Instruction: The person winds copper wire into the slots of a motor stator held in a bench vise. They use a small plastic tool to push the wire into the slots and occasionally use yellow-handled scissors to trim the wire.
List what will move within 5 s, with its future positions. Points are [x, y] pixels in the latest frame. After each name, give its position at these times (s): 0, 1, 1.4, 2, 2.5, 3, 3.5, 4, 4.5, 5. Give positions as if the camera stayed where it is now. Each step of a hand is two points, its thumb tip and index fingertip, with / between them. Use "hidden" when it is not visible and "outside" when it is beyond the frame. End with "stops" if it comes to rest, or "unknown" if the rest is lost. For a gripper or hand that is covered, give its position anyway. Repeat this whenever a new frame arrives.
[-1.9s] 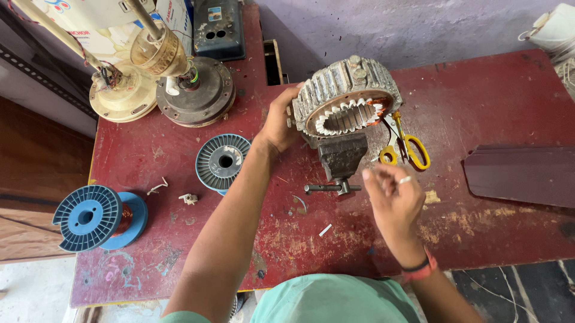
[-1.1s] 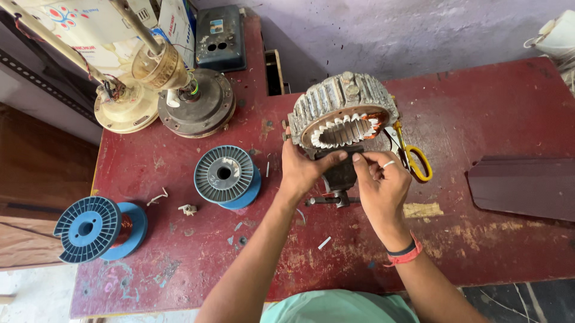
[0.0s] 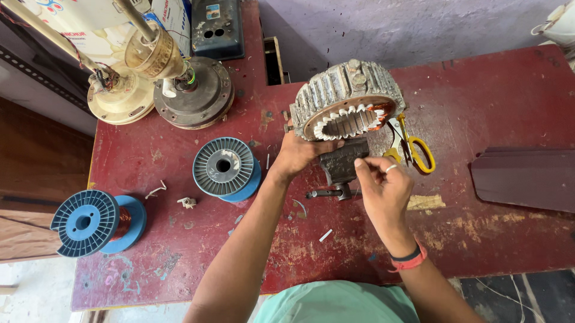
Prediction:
thin copper wire strand: [358, 159] [340, 215] [343, 215] [342, 209] [360, 135] [349, 132] [347, 123] [332, 146] [333, 147] [339, 148]
left hand: [339, 147]/[334, 125] [360, 149]/[345, 119] [360, 149]/[343, 120] [361, 147]/[343, 119] [343, 149]/[335, 124] [266, 77]/[312, 94] [325, 73]/[343, 91] [317, 67]/[337, 88] [304, 72]/[326, 91] [298, 75]/[325, 100]
right hand: [359, 162]/[362, 163] [340, 221]/[344, 219] [344, 219]/[348, 216] [344, 218]/[348, 216] [363, 136]/[364, 130] [358, 141]/[349, 127] [356, 138]/[350, 120] [328, 154]/[355, 131] [335, 151]/[346, 140] [338, 152]/[348, 145]

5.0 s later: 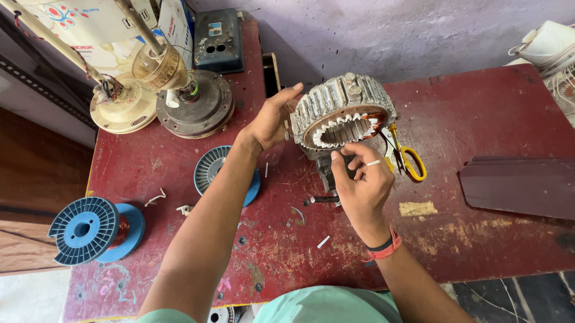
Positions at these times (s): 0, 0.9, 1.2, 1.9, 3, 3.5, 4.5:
thin copper wire strand: [337, 151] [335, 145] [323, 163] [315, 151] [292, 173] [339, 161] [354, 144]
right hand: [336, 155]/[346, 149] [338, 150]/[338, 143] [326, 168]/[325, 166] [315, 153]/[320, 151] [297, 175]/[292, 173] [345, 165]/[334, 172] [357, 143]/[347, 152]

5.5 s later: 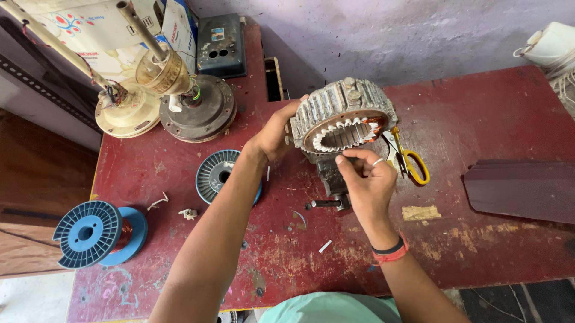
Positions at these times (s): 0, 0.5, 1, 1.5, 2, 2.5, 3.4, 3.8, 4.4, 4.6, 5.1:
thin copper wire strand: [340, 155] [335, 152] [338, 152] [351, 148] [351, 155] [355, 157] [347, 156] [350, 155] [352, 157] [353, 156] [354, 164]
left hand: [303, 97]/[323, 104] [302, 96]/[323, 107] [303, 97]/[323, 102] [302, 94]/[327, 103] [305, 93]/[330, 105] [287, 117]/[306, 96] [338, 158]/[336, 137] [341, 156]/[336, 138] stops
right hand: [340, 159]/[343, 154] [335, 154]/[339, 152] [338, 156]/[342, 151] [349, 149]/[349, 156] [351, 154]/[349, 166] [356, 154]/[353, 165] [349, 153]/[350, 150] [355, 154]/[354, 152] [356, 154]/[352, 160] [356, 152]/[352, 160] [356, 161]/[354, 169]

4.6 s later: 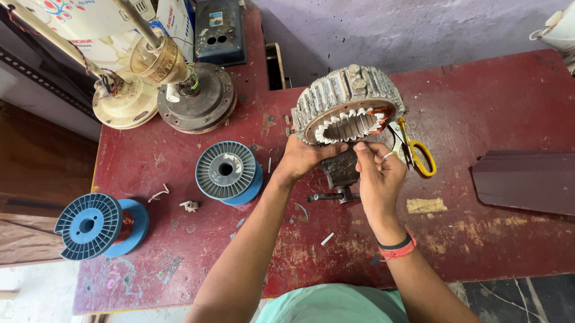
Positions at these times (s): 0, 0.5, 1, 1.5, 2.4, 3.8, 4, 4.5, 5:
thin copper wire strand: [357, 149] [358, 157] [357, 145] [360, 148] [358, 144] [356, 159] [356, 155] [350, 168] [356, 166]
right hand: [360, 145]/[356, 153] [360, 155]/[357, 162] [359, 144]/[355, 153] [361, 147]/[358, 156] [360, 140]/[360, 151] [359, 150]/[358, 161] [359, 146]/[358, 156] [346, 172]/[346, 176] [352, 174]/[346, 184]

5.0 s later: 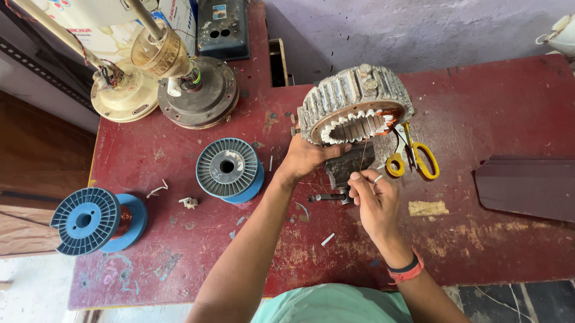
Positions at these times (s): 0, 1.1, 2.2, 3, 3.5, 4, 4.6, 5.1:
thin copper wire strand: [360, 167] hidden [358, 148] [368, 156] hidden hidden hidden hidden
right hand: [355, 175]/[349, 184] [362, 141]/[373, 101] [360, 153]/[368, 145] [368, 156]/[370, 157] [372, 146]/[411, 112] [363, 142]/[369, 105] [369, 144]/[367, 107] [368, 144]/[367, 112]

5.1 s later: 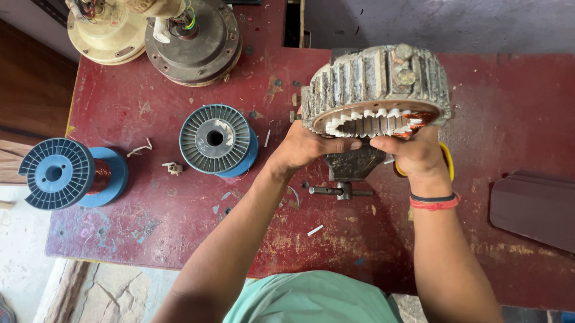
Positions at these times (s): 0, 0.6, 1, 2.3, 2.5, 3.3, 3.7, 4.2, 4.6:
ribbed grey motor stator: [374, 95] [373, 99] [369, 101] [377, 110] stops
blue wire spool with grey ribbed top: [217, 141] [217, 141] [217, 141] [217, 141] [217, 141] [222, 146] [232, 181] [133, 177] [166, 191]
thin copper wire strand: hidden hidden hidden [375, 177] [355, 193] hidden hidden [371, 240] [389, 248]
left hand: [355, 150]/[357, 121] [357, 149]/[359, 116] [357, 148]/[356, 112] [357, 149]/[358, 118] [357, 149]/[359, 118] [226, 180]/[222, 140] [184, 166]/[193, 137] [92, 172]/[107, 139] [126, 194]/[128, 159]
right hand: [377, 144]/[385, 105] [374, 142]/[378, 102] [374, 143]/[382, 101] [375, 182]/[373, 183] [352, 206]/[350, 207] [266, 253]/[271, 234] [269, 228]/[282, 173] [386, 244]/[377, 242] [393, 251]/[392, 259]

